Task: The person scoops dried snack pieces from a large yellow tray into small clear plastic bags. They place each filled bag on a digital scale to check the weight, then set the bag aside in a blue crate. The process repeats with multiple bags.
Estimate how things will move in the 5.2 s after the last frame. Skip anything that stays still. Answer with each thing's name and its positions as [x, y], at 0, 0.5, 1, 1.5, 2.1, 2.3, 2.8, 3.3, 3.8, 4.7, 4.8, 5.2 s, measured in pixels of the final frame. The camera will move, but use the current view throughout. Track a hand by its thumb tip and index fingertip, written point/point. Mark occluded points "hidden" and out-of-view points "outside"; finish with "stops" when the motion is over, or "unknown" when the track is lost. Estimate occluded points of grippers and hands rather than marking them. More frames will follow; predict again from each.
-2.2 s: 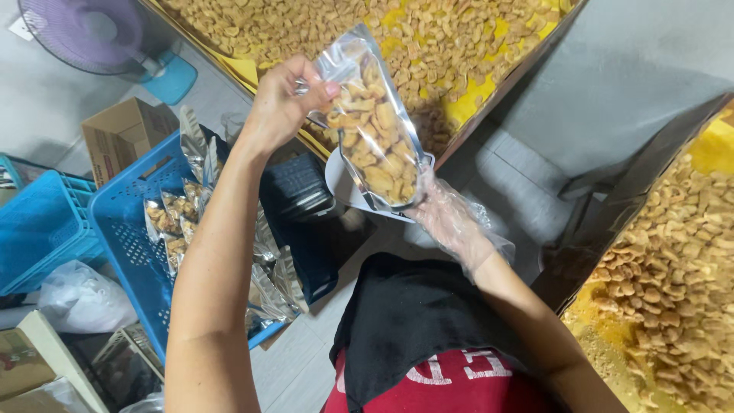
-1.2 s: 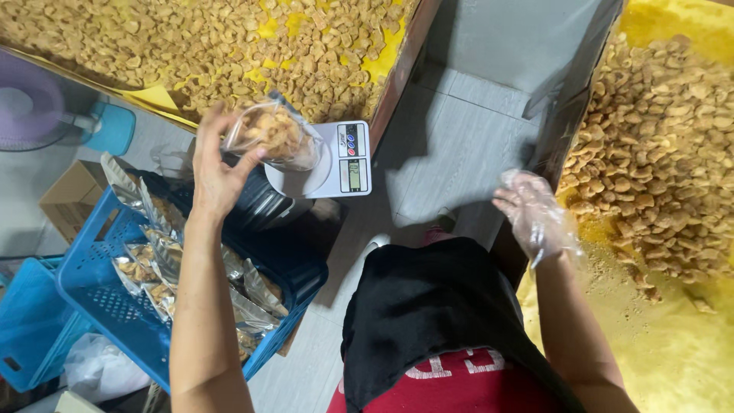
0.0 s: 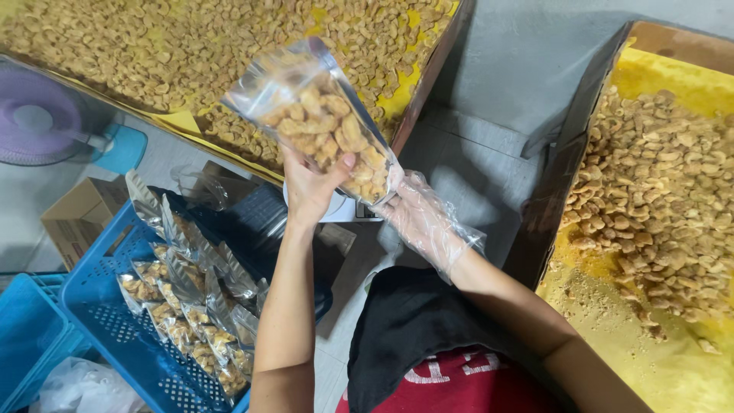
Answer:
clear pouch of snack pieces: [318, 124] [322, 116] [340, 122] [310, 150] [300, 162] stops
few golden snack pieces: hidden hidden hidden hidden hidden hidden hidden [477, 146] [274, 132] [279, 131] [278, 131] [281, 137]
left hand: [354, 157]/[303, 110] [368, 153]/[321, 107] [293, 120]/[230, 70] [283, 168]/[278, 165] [265, 177]/[245, 163] [296, 189]/[275, 177] [350, 203]/[340, 185] [313, 196]/[305, 183] [264, 266]/[244, 256] [211, 209]/[183, 196] [200, 222]/[169, 209] [212, 216]/[186, 204]
right hand: [399, 176]/[386, 169] [397, 168]/[383, 166] [404, 167]/[396, 165] [472, 188]/[464, 180] [580, 270]/[583, 263] [600, 277]/[601, 273] [593, 249]/[598, 248] [482, 157]/[478, 138] [297, 155]/[265, 141] [295, 136]/[265, 122] [296, 135]/[266, 122] [290, 142]/[274, 128]

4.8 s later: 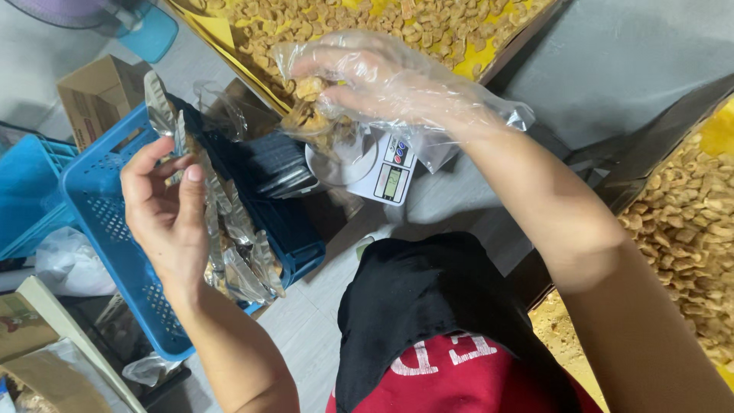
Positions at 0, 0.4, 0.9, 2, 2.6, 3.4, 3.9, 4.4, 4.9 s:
clear pouch of snack pieces: [322, 124] [322, 124] [335, 120] [402, 266] [415, 261] [409, 249] [386, 256] [76, 156] [188, 187]
left hand: [197, 168]/[166, 144] [212, 164]/[186, 143] [328, 144]/[305, 112] [386, 230]/[405, 207] [399, 210]/[394, 186] [356, 204]/[341, 203] [332, 221]/[341, 197] [45, 173]/[18, 143] [179, 162]/[156, 168]
right hand: [327, 99]/[297, 74] [318, 105]/[304, 84] [611, 172]/[608, 184] [407, 209]/[392, 183] [430, 196]/[419, 182] [430, 178]/[420, 172] [373, 183]/[361, 179] [366, 81]/[352, 82] [379, 59]/[375, 54]

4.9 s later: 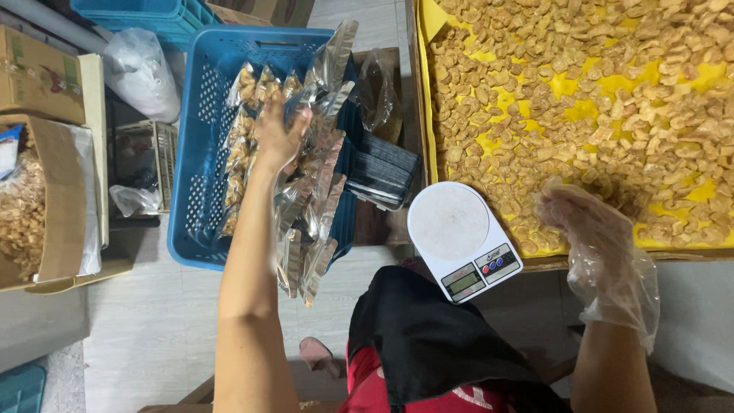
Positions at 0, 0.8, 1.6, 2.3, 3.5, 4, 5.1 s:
clear silver-backed pouch: hidden hidden [370, 267] outside outside outside outside
left hand: [304, 109]/[280, 94] [374, 195]/[375, 193] [375, 302]/[373, 295] outside outside outside outside
right hand: [558, 204]/[556, 192] [567, 221]/[562, 208] [503, 206]/[486, 204] outside outside outside outside

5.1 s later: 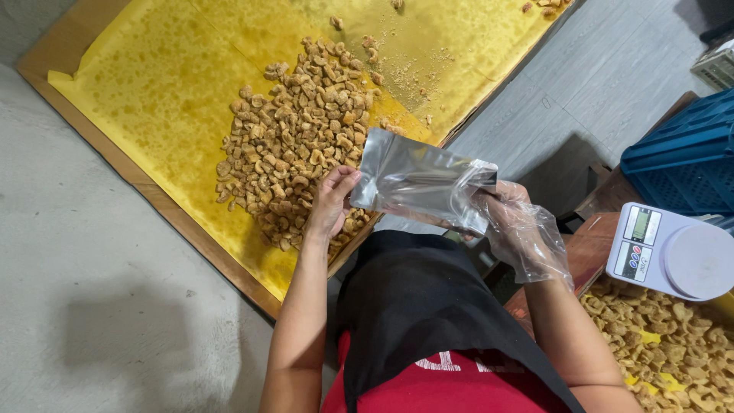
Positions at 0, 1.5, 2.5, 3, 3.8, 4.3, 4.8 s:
clear silver-backed pouch: [422, 181] [396, 173] [418, 176] [421, 177] [409, 176] [410, 176] [408, 184]
left hand: [356, 176]/[358, 172] [328, 176]/[332, 169] [355, 174]/[359, 173] [357, 175]/[362, 175] [336, 167]/[345, 169] [345, 169]/[329, 151] [346, 167]/[343, 173]
right hand: [475, 199]/[468, 199] [441, 183]/[438, 185] [462, 193]/[457, 191] [461, 191]/[455, 188] [457, 186]/[451, 186] [459, 185]/[454, 178] [458, 189]/[452, 189]

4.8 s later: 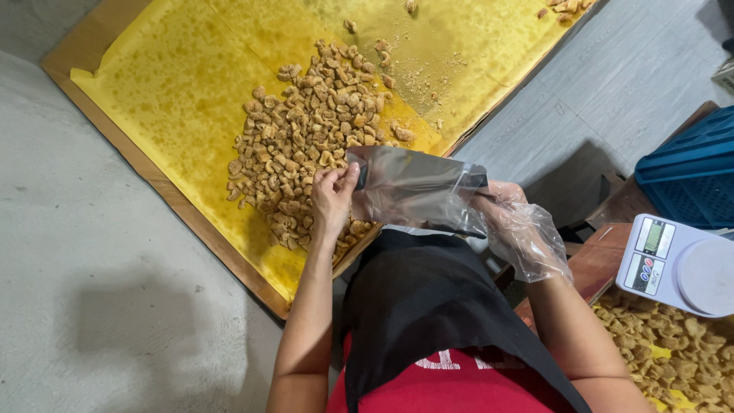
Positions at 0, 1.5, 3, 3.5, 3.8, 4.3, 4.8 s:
clear silver-backed pouch: [415, 189] [237, 142] [244, 131] [298, 109] [296, 111] [257, 132] [242, 125]
left hand: [354, 170]/[351, 175] [246, 169]/[240, 145] [255, 146]/[227, 118] [322, 117]/[274, 96] [315, 122]/[277, 95] [258, 150]/[236, 119] [246, 143]/[224, 117]
right hand: [465, 196]/[459, 196] [270, 107]/[257, 77] [276, 83]/[265, 74] [299, 42]/[285, 54] [304, 37]/[293, 51] [280, 61]/[311, 24] [293, 112]/[282, 94]

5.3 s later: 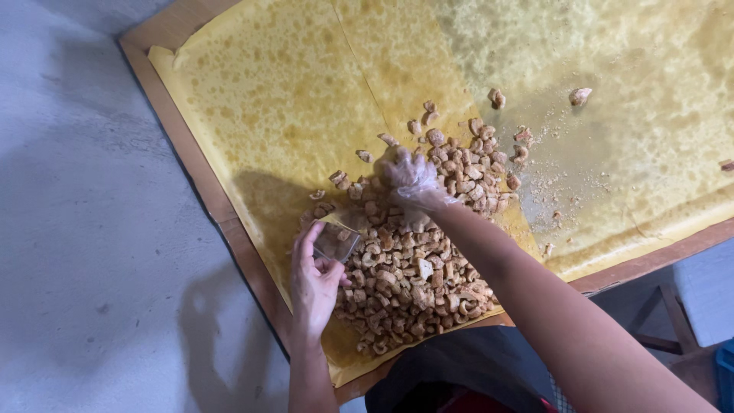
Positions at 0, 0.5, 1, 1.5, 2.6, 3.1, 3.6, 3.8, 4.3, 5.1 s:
clear silver-backed pouch: [336, 240] [364, 226] [439, 227] [454, 232] [422, 216] [422, 234] [406, 258] [412, 253] [476, 247] [528, 252]
handful of snack pieces: [396, 168] [421, 167] [474, 230] hidden hidden hidden hidden hidden hidden hidden
handful of snack pieces: hidden hidden hidden hidden hidden hidden hidden [462, 196] [543, 193] hidden
left hand: [336, 263]/[318, 222] [364, 259]/[344, 210] [450, 253]/[414, 207] [465, 250]/[433, 214] [411, 240]/[403, 200] [409, 259]/[401, 219] [392, 286]/[384, 243] [399, 287]/[389, 239] [469, 270]/[466, 220] [510, 251]/[507, 221]
right hand: [390, 188]/[384, 162] [421, 175]/[410, 165] [495, 226]/[488, 209] [505, 226]/[474, 211] [534, 79]/[527, 88] [462, 217]/[438, 172] [466, 215]/[442, 183] [462, 209]/[440, 191] [542, 205]/[543, 176] [579, 277]/[551, 243]

